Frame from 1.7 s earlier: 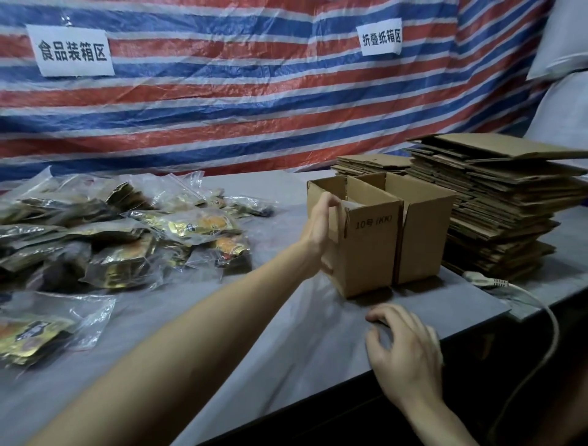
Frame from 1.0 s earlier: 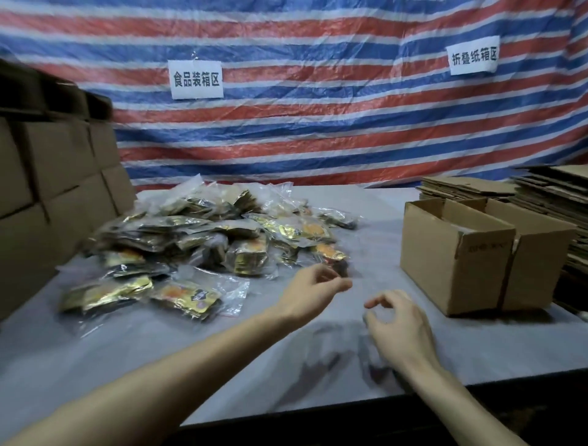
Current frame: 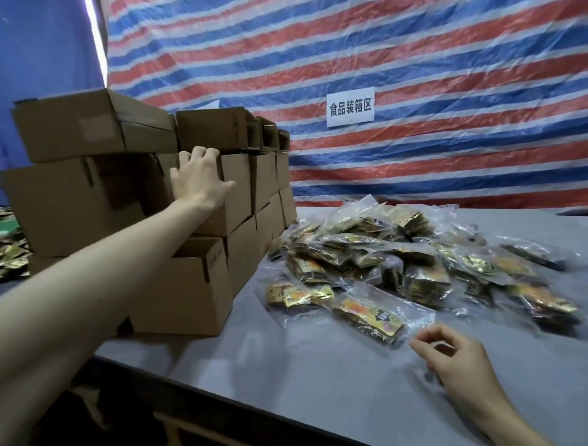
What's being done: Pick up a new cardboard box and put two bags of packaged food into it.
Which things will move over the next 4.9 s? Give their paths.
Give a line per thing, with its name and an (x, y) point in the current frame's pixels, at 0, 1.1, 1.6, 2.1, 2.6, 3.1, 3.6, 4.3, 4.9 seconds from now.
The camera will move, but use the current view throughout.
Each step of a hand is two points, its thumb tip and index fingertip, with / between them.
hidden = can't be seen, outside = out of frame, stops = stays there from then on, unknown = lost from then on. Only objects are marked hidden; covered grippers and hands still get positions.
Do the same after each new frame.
open cardboard box: (213, 194) (220, 189) (219, 188) (286, 203) (410, 342) (530, 330) (536, 343) (527, 349) (516, 349)
clear bag of yellow food packets: (375, 315) (375, 315) (375, 315) (375, 315) (375, 315) (375, 315) (356, 306) (368, 310) (366, 321)
left hand: (233, 177)/(214, 151) (220, 147)/(211, 141) (217, 141)/(210, 145) (258, 162)/(245, 159) (363, 311)/(352, 304) (421, 339)/(417, 308) (410, 333)/(405, 326) (411, 271)/(405, 273) (386, 257)/(385, 259)
right hand: (410, 344)/(413, 349) (413, 347)/(419, 352) (412, 346)/(418, 351) (413, 331)/(420, 319) (443, 387)/(441, 309) (565, 372)/(570, 324) outside/(571, 332) outside/(564, 332) (580, 396)/(554, 334)

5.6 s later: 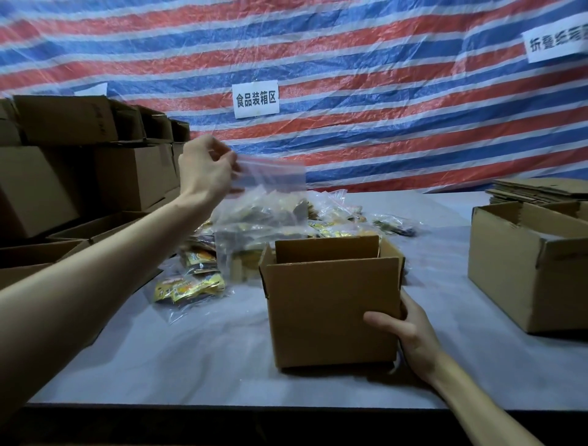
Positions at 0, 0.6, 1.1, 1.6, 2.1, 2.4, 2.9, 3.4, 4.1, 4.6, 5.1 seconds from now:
clear bag of yellow food packets: (260, 230) (310, 188) (325, 182) (339, 216) (325, 237) (311, 256) (320, 258) (326, 242) (328, 255) (330, 262) hidden
left hand: (230, 151)/(231, 153) (300, 64)/(298, 61) (308, 55)/(305, 52) (322, 107)/(321, 106) (292, 208)/(291, 213) (320, 235)/(310, 217) (321, 251)/(326, 265) (341, 223)/(335, 234) (322, 274)/(329, 278) (343, 249)/(334, 271) (339, 228)/(336, 273)

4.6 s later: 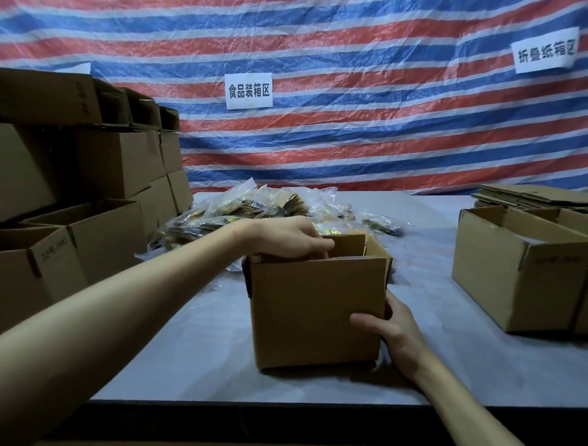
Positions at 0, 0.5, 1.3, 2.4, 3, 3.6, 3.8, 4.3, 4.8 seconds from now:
clear bag of yellow food packets: (196, 280) (196, 280) (196, 280) (187, 294) (177, 314) (173, 294) (178, 286) (221, 191) (316, 186)
left hand: (335, 246)/(325, 268) (333, 223)/(327, 269) (187, 299)/(173, 291) (186, 316)/(194, 304) (211, 313)/(195, 328) (195, 259)/(198, 246) (208, 232)/(205, 215) (239, 86)/(229, 103) (309, 77)/(297, 90)

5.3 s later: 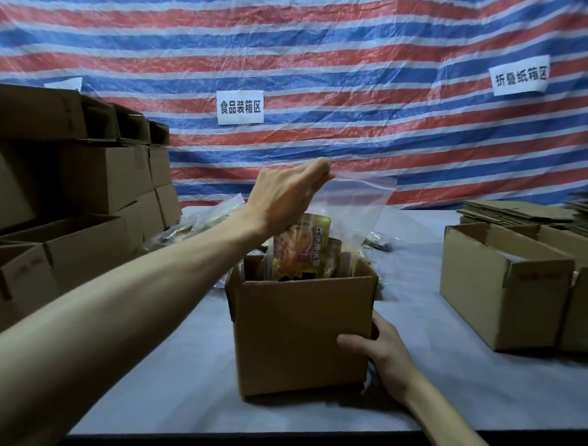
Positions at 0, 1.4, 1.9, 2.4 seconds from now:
clear bag of yellow food packets: (314, 241) (334, 276) hidden hidden
left hand: (330, 173)/(323, 170) (290, 295)/(280, 304) unknown

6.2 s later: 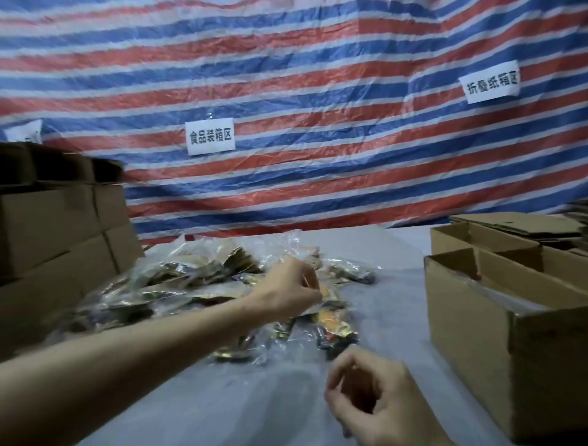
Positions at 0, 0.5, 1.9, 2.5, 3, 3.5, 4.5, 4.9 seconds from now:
open cardboard box: outside outside outside outside outside (123, 403) (163, 386) (179, 383)
clear bag of orange-gold food packets: (334, 329) (334, 329) (334, 329) (334, 329) (334, 329) (334, 329) (334, 329) (344, 321)
left hand: (315, 294)/(315, 299) (96, 402)/(87, 411) outside outside (5, 434)/(22, 396) (119, 411)/(86, 312) (147, 434)/(159, 341) (145, 439)/(164, 356)
right hand: (322, 397)/(327, 395) (178, 346)/(179, 350) (160, 382)/(160, 388) unknown

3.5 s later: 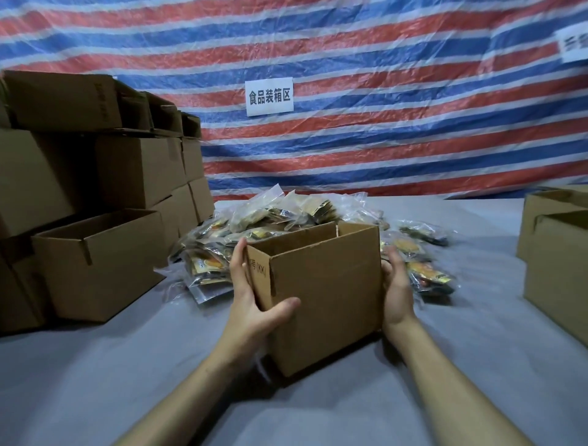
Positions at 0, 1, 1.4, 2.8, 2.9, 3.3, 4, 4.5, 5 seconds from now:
open cardboard box: (315, 296) (334, 291) (341, 293) (347, 293) (346, 293) (345, 294) (341, 298) (335, 300) (329, 302)
clear bag of orange-gold food packets: (430, 278) (430, 278) (440, 271) (434, 281) (434, 280) (438, 265) (435, 226) (358, 159) (347, 191)
left hand: (301, 305)/(253, 233) (303, 331)/(287, 268) (302, 334)/(291, 280) (311, 332)/(294, 276) (311, 331)/(294, 276) (310, 331)/(295, 275) (311, 333)/(298, 271) stops
right hand: (389, 242)/(353, 260) (396, 299)/(442, 305) (442, 290)/(446, 301) (428, 264)/(428, 264) (430, 264)/(431, 261) (447, 238)/(436, 232) (415, 127)/(409, 141) (344, 18)/(335, 23) (323, 78)/(314, 79)

